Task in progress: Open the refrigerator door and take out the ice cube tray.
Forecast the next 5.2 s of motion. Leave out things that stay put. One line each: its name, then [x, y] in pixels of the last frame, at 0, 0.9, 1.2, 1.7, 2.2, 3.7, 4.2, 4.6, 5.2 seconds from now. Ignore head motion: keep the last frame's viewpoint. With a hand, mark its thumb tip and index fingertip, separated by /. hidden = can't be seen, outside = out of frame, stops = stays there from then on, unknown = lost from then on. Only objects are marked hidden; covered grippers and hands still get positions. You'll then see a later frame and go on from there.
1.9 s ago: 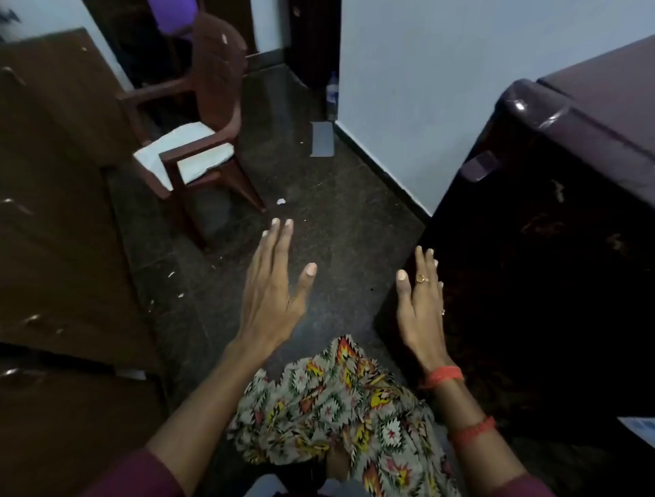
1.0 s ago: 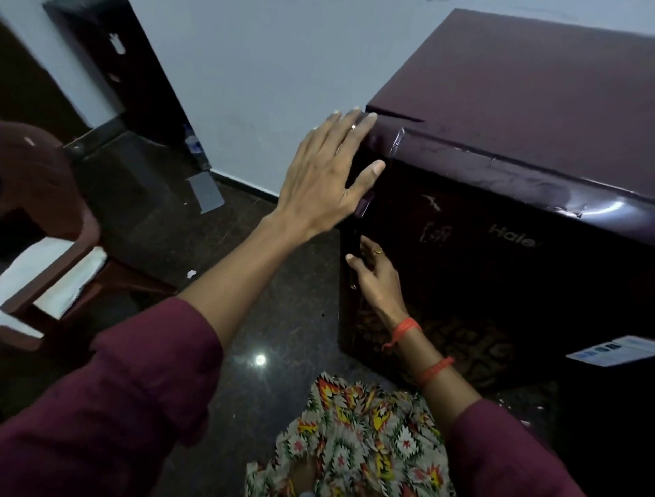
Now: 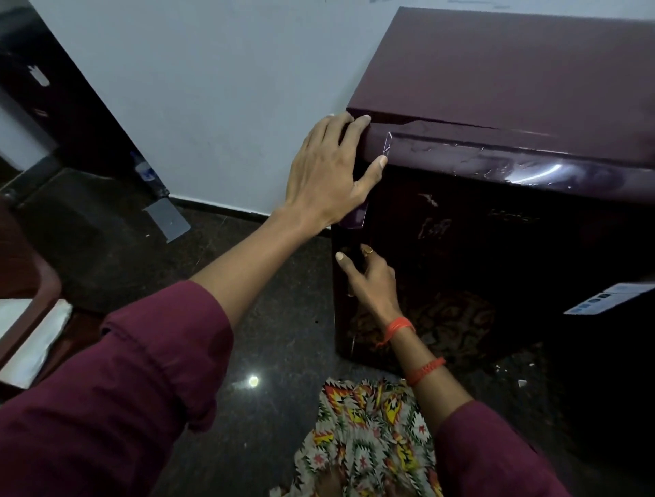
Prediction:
maroon refrigerator door: [486, 256] [552, 369] [611, 461] outside outside outside outside outside [574, 264]
left hand: [379, 157]/[358, 119] [407, 372]/[400, 321] outside/[483, 465] outside unknown
right hand: [340, 254]/[360, 244] [394, 465]/[406, 447] outside outside outside outside outside outside outside

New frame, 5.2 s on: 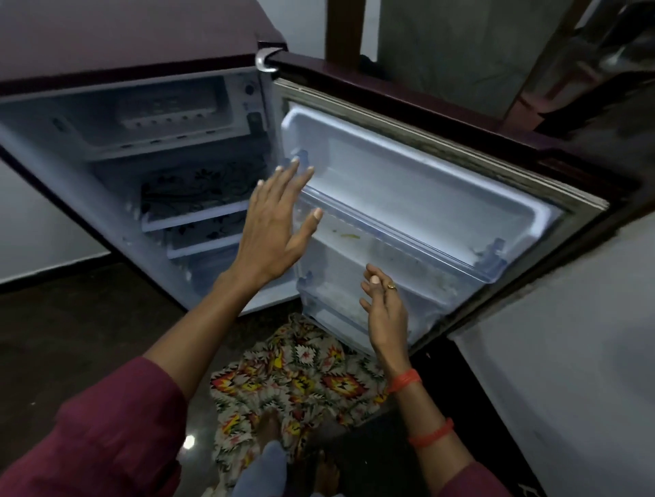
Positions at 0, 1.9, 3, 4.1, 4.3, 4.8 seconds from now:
white ice cube tray: [167, 111] hidden [168, 118] [164, 166] [156, 181] [123, 237]

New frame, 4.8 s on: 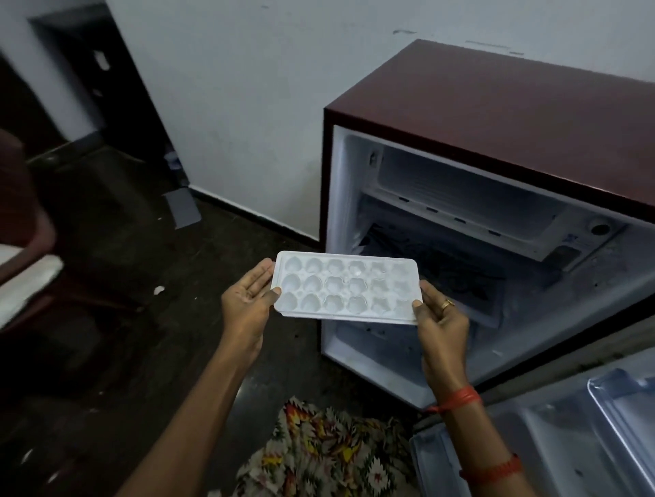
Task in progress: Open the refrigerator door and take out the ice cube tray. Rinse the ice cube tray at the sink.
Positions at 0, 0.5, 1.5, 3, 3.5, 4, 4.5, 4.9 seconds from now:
white ice cube tray: [347, 287] [239, 351] outside hidden hidden hidden hidden hidden
left hand: [279, 295]/[268, 268] [156, 388]/[136, 357] unknown
right hand: [416, 303]/[421, 284] [318, 346]/[320, 322] outside unknown

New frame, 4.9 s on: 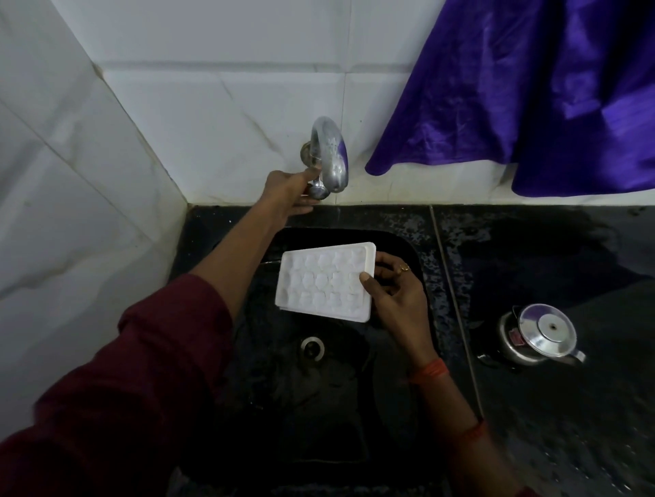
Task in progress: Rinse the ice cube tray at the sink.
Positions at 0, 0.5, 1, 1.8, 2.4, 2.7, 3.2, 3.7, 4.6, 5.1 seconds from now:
white ice cube tray: [325, 282] [311, 277] [307, 272] [300, 269] [299, 286] [307, 282] [325, 284] [320, 296] [318, 290] [319, 287]
left hand: [322, 170]/[315, 184] [321, 179]/[318, 186] [319, 179]/[320, 185] [302, 215]/[308, 210] [329, 260]/[325, 235] [319, 243]/[319, 220] [318, 251]/[316, 233] [291, 260]/[312, 288] [305, 278]/[327, 277] [305, 276]/[327, 279]
right hand: [363, 274]/[371, 256] [359, 277]/[366, 264] [357, 272]/[362, 260] [338, 263]/[345, 254] [341, 279]/[345, 267] [350, 275]/[355, 260] [372, 277]/[374, 262] [345, 309]/[339, 288] [300, 284]/[305, 259] [300, 289]/[306, 262]

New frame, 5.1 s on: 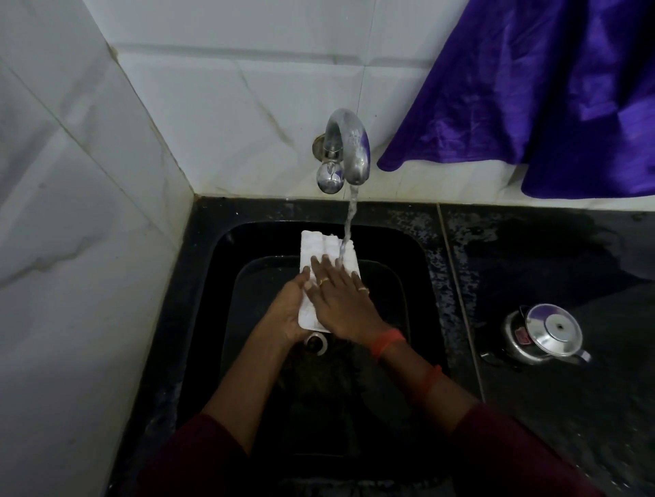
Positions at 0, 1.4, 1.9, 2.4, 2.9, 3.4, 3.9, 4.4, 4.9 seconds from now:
white ice cube tray: [329, 281] [346, 276] [348, 287] [328, 290] [292, 282] [329, 258] [378, 274] [372, 293] [330, 309]
left hand: [315, 269]/[337, 274] [300, 264]/[332, 276] [289, 298]/[302, 306] [267, 279]/[291, 283] [226, 276]/[252, 277] [264, 248]/[290, 251] [318, 253]/[337, 260] [312, 263]/[325, 276] [264, 284]/[284, 296]
right hand: [310, 282]/[316, 256] [357, 285]/[360, 261] [403, 274]/[400, 272] [386, 281]/[376, 281] [353, 265]/[342, 269] [390, 248]/[377, 248] [443, 276]/[428, 274] [444, 280]/[441, 277] [340, 183]/[335, 192]

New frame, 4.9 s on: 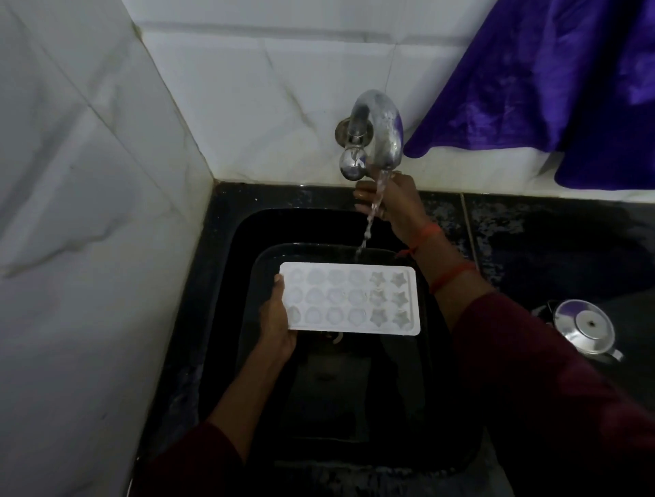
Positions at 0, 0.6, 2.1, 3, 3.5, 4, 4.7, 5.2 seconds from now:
white ice cube tray: [349, 298] [336, 306] [341, 358] [343, 367] [341, 367] [346, 364] [344, 356] [346, 356]
left hand: [284, 271]/[302, 283] [268, 285]/[292, 292] [263, 345]/[285, 350] [263, 356]/[286, 358] [259, 357]/[285, 360] [261, 350]/[285, 353] [261, 341]/[283, 345] [265, 342]/[287, 343]
right hand: [365, 169]/[358, 179] [361, 161]/[344, 169] [395, 348]/[392, 328] [401, 353]/[395, 333] [399, 354]/[394, 333] [402, 358]/[400, 337] [399, 348]/[397, 326] [408, 351]/[404, 346]

